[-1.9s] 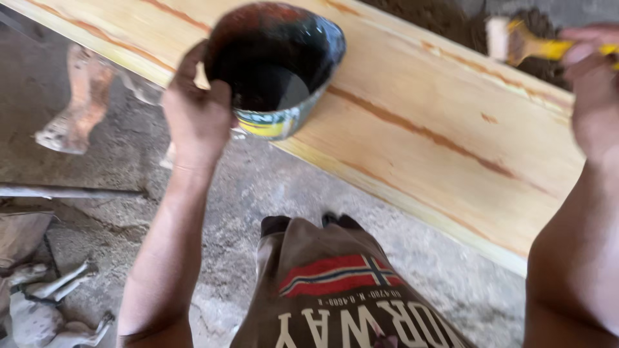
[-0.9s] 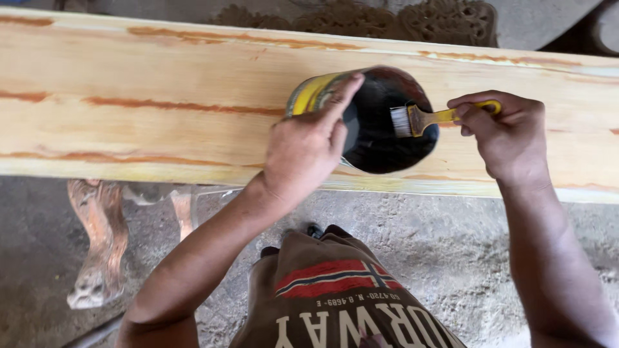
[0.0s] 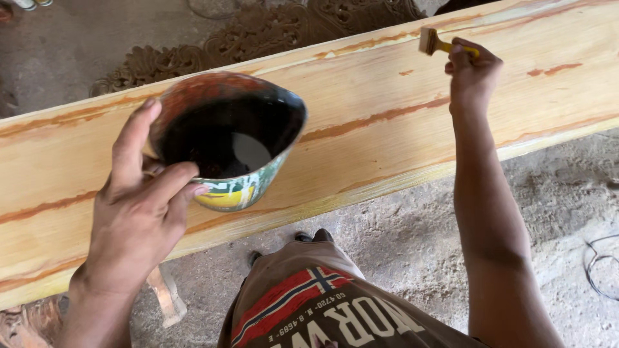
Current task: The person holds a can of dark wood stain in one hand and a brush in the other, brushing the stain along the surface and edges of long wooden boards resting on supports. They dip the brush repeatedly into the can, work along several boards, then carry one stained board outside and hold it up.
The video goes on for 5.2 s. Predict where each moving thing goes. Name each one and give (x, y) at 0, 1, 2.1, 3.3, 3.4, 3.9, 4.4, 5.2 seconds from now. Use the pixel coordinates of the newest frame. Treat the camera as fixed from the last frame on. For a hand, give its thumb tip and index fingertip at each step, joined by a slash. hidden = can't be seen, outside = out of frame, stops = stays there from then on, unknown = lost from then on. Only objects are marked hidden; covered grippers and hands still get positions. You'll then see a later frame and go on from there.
green and yellow stain can: (228, 140) (154, 144) (21, 217) outside outside outside outside outside
yellow-handled paintbrush: (446, 46) (408, 55) (362, 42) (112, 121) (76, 177) (72, 138) (69, 105) (219, 69)
left hand: (200, 187)/(197, 176) (145, 209)/(136, 202) (14, 282)/(14, 271) outside outside (2, 312)/outside outside outside
right hand: (455, 40)/(453, 35) (418, 59)/(413, 63) (366, 11)/(366, 20) (122, 119)/(106, 120) (92, 178)/(71, 185) (60, 230)/(45, 232) (81, 84)/(76, 86) (209, 55)/(225, 66)

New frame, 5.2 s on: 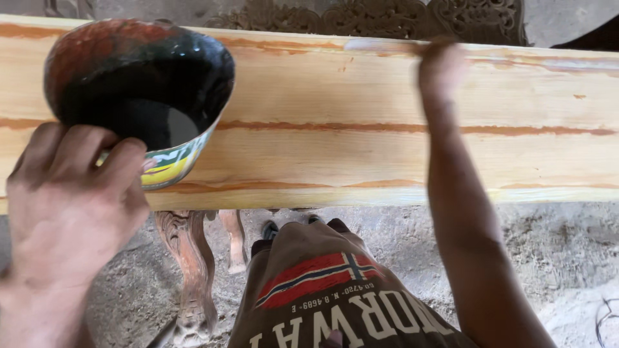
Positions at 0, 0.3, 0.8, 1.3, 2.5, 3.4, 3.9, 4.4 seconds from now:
green and yellow stain can: (140, 102) (115, 108) (133, 104) (166, 95) (147, 85) (22, 155) (5, 171) outside
yellow-handled paintbrush: (418, 49) (332, 55) (394, 52) (482, 52) (268, 48) (339, 40) (310, 35) hidden
left hand: (116, 171)/(127, 165) (85, 179)/(100, 167) (104, 174)/(117, 159) (131, 169)/(146, 152) (170, 143)/(164, 136) (16, 217)/(15, 213) (4, 243)/(2, 231) outside
right hand: (417, 34)/(424, 48) (337, 48)/(334, 47) (402, 49)/(388, 49) (497, 24)/(502, 29) (289, 36)/(274, 36) (352, 23)/(352, 32) (295, 30)/(296, 30) unknown

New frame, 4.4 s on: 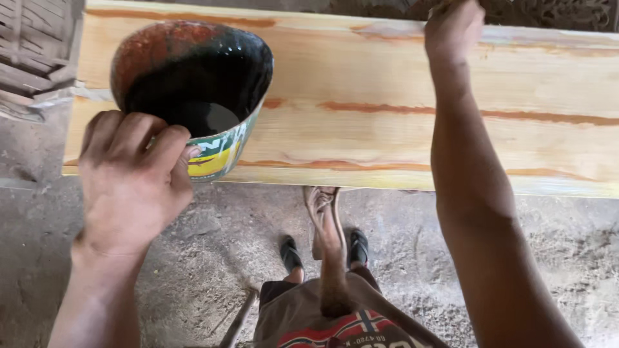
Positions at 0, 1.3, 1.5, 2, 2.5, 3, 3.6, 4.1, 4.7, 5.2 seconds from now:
green and yellow stain can: (193, 97) (51, 113) (26, 97) outside outside outside outside (15, 0) outside outside
yellow-handled paintbrush: hidden (330, 23) (297, 21) (143, 12) (121, 20) (106, 25) (181, 39) (182, 48) (188, 44) (258, 59)
left hand: (177, 150)/(181, 145) (35, 175)/(40, 162) (5, 154)/(11, 142) outside outside outside outside outside (16, 4)/outside outside

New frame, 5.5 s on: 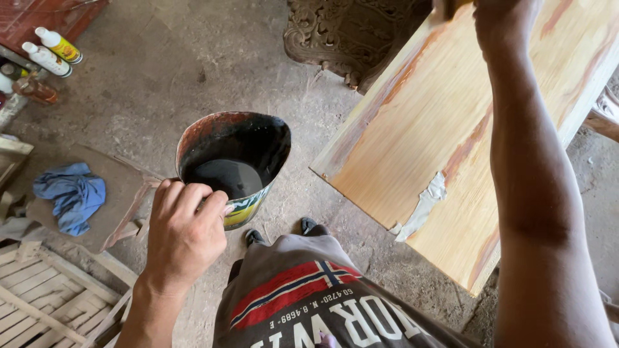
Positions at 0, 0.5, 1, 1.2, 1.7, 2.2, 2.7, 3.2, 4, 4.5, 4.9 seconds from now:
green and yellow stain can: (234, 166) (231, 159) (245, 143) (241, 125) (232, 119) (224, 134) (231, 143) (249, 169) (309, 229) (318, 240) (310, 242)
yellow-handled paintbrush: (410, 75) (409, 87) outside (418, 51) (352, 63) (279, 145) (296, 229) (514, 294) outside outside (479, 347)
left hand: (219, 204)/(223, 201) (218, 196)/(223, 191) (228, 172)/(232, 170) (218, 147)/(220, 146) (199, 129)/(194, 131) (198, 143)/(189, 141) (204, 152)/(197, 149) (227, 181)/(222, 178) (289, 250)/(291, 248) (298, 261)/(302, 260) (292, 264)/(293, 263)

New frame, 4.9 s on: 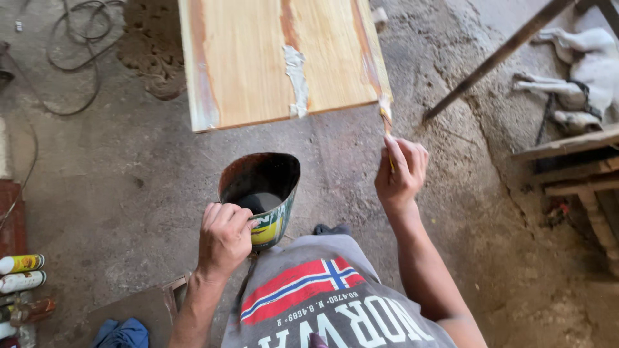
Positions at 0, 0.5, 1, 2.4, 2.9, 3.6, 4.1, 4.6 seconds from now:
green and yellow stain can: (259, 197) (229, 200) (178, 283) (126, 321) (126, 321) (126, 321) hidden hidden
yellow-handled paintbrush: (388, 130) (352, 149) (240, 203) (101, 315) (95, 314) (95, 314) hidden hidden
long pale wooden board: (285, 48) (285, 48) (285, 48) (285, 48) (285, 48) (285, 48) outside outside
left hand: (253, 221)/(250, 219) (226, 234)/(223, 239) (187, 312)/(183, 313) (159, 329)/(143, 334) (198, 315)/(190, 309) (267, 178)/(263, 159) (272, 101)/(279, 94) (265, 99)/(250, 88)
right hand: (388, 147)/(391, 137) (380, 157)/(378, 147) (270, 184)/(268, 182) (124, 302)/(134, 293) (225, 300)/(219, 291) (316, 167)/(315, 135) (338, 116)/(333, 75) (337, 92)/(322, 59)

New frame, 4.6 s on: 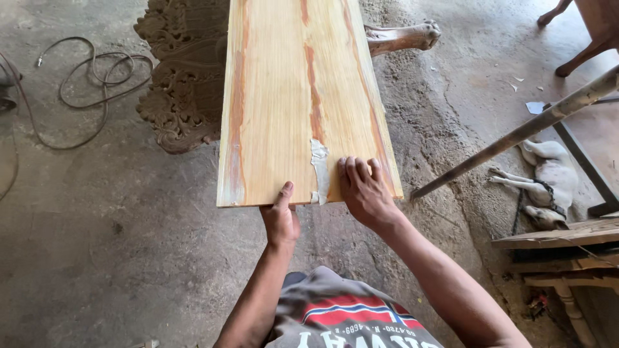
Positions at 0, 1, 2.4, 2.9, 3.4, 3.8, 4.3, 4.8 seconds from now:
long pale wooden board: (305, 82) (252, 90) (280, 67) (251, 32) (228, 16) outside (326, 38) (332, 57)
left hand: (289, 183)/(273, 170) (237, 193)/(222, 178) (295, 174)/(287, 162) (260, 116)/(257, 105) (238, 125)/(229, 110) (264, 127)/(255, 112) (306, 198)/(312, 142) (329, 202)/(332, 162)
right hand: (353, 184)/(344, 156) (299, 193)/(292, 165) (347, 195)/(346, 155) (286, 188)/(300, 140) (289, 1)/outside outside outside (374, 35)/(361, 30)

